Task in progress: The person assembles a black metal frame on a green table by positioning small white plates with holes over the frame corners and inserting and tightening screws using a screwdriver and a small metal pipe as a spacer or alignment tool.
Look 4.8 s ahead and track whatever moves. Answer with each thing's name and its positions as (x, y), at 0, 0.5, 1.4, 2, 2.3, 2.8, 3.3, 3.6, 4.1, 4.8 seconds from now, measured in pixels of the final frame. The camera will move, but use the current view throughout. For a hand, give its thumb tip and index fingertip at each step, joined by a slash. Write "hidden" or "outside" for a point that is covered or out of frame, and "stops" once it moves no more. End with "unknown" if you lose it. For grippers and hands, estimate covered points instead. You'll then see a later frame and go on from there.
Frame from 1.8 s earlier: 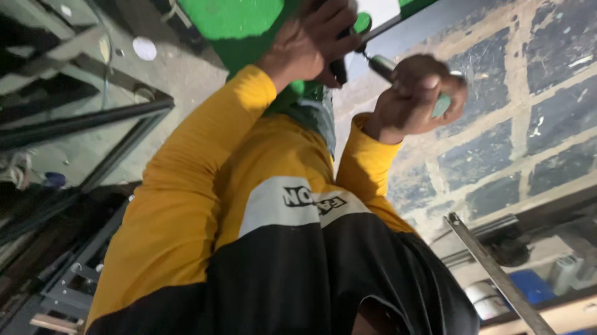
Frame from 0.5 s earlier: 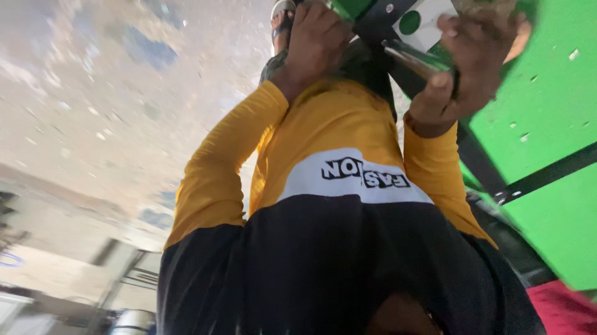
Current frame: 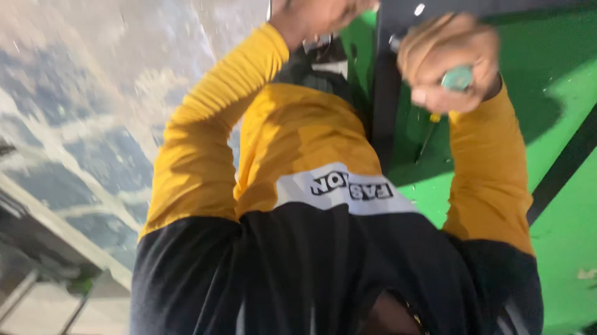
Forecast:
shiny metal pipe tool: (437, 67) (421, 55) (428, 56) (416, 67) (440, 55) (459, 54) (480, 53) (493, 52) (482, 39) (468, 35)
right hand: (419, 97)/(421, 87) (462, 43)/(452, 40) (425, 59)/(421, 40) (419, 47)/(417, 48) (437, 39)/(435, 41) outside outside (579, 65)/(548, 57) (557, 44)/(531, 43) (498, 18)/outside

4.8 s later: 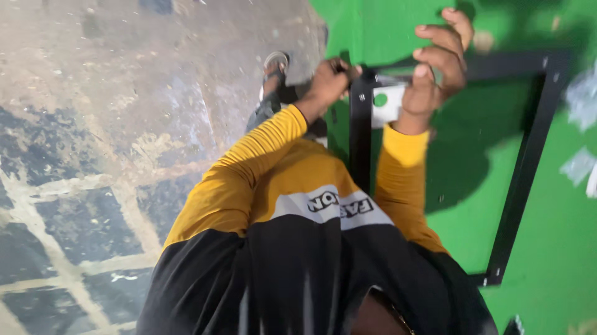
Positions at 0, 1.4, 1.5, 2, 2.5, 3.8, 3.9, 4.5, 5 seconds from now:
shiny metal pipe tool: (410, 81) (429, 93) (417, 89) (416, 89) (421, 75) (430, 65) (426, 66) (435, 61) (392, 130)
left hand: (359, 69)/(351, 75) (356, 60)/(349, 70) (356, 60)/(349, 70) (378, 86)/(372, 45) (392, 94)/(419, 79) (419, 84)/(420, 70) (413, 82)/(414, 68) (418, 91)/(426, 80) (396, 118)/(404, 110)
right hand: (426, 68)/(423, 56) (415, 83)/(417, 87) (407, 80)/(411, 78) (428, 61)/(419, 55) (416, 63)/(410, 68) (422, 73)/(408, 67) (410, 87)/(407, 88) (432, 47)/(432, 53) (390, 131)/(403, 122)

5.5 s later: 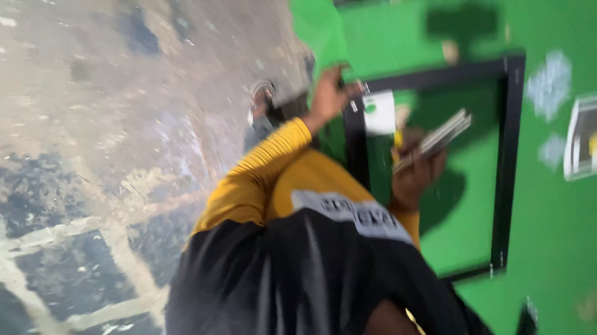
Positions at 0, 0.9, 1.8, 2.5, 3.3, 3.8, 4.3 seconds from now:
shiny metal pipe tool: (434, 142) (391, 97) (441, 123) (433, 186) stops
white square plate with hole: (379, 113) (379, 113) (379, 113) (395, 101) (388, 114) (457, 184) (478, 246)
black rectangular metal frame: (434, 177) (434, 177) (434, 177) (463, 191) (460, 199) (445, 199) (461, 206)
left hand: (361, 83)/(348, 62) (349, 81)/(345, 88) (347, 78)/(343, 85) (340, 77)/(337, 77) (326, 80)/(325, 76) (326, 72)/(325, 68) (353, 81)/(351, 69)
right hand: (418, 151)/(429, 133) (390, 84)/(391, 90) (419, 120)/(424, 128) (379, 106)/(406, 105) (398, 111)/(416, 105) (467, 192)/(489, 195) (466, 285)/(477, 295)

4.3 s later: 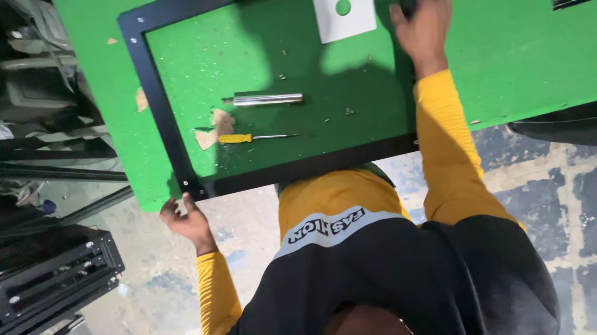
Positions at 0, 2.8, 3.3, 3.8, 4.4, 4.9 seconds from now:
white square plate with hole: (345, 16) hidden (337, 55) (321, 35) (320, 19) (331, 14)
black rectangular metal frame: (280, 79) hidden (322, 41) (323, 50) (324, 53) (334, 51)
right hand: (400, 23)/(416, 4) (414, 98)/(464, 78) (404, 145)/(439, 155) (400, 147)/(438, 155) (397, 149)/(438, 159) (397, 149)/(438, 160)

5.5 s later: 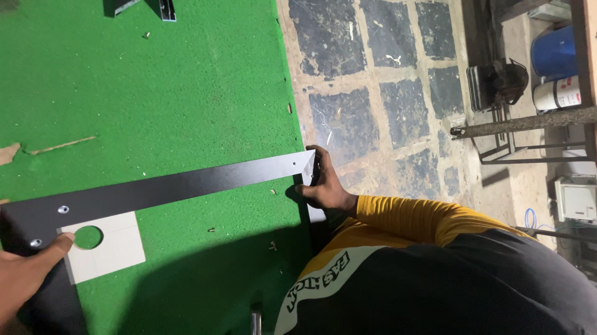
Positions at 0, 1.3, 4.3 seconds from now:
white square plate with hole: (103, 247) (115, 230) (93, 250)
black rectangular metal frame: (191, 288) outside outside
left hand: (68, 237)/(68, 244) (75, 221)/(57, 216) (68, 225)/outside
right hand: (299, 189)/(309, 148) (297, 165)/(290, 136) (59, 166)/(75, 161)

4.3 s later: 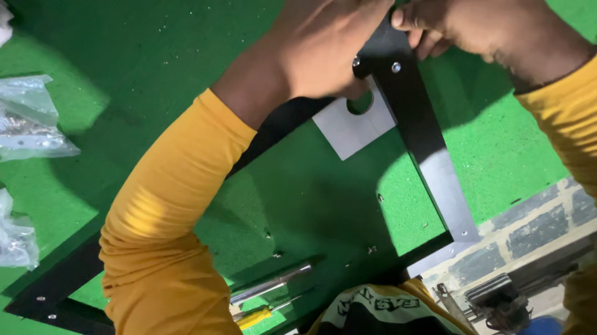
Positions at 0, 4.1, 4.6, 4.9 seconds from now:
black rectangular metal frame: (280, 228) (278, 216) stops
yellow-handled screwdriver: (270, 312) (582, 81) (477, 52) (411, 28)
left hand: (366, 76)/(389, 3) (354, 75)/(368, 19) (344, 72)/(336, 42) (348, 77)/(349, 43)
right hand: (406, 18)/(399, 23) outside (530, 87)/(513, 98) (524, 90)/(510, 82)

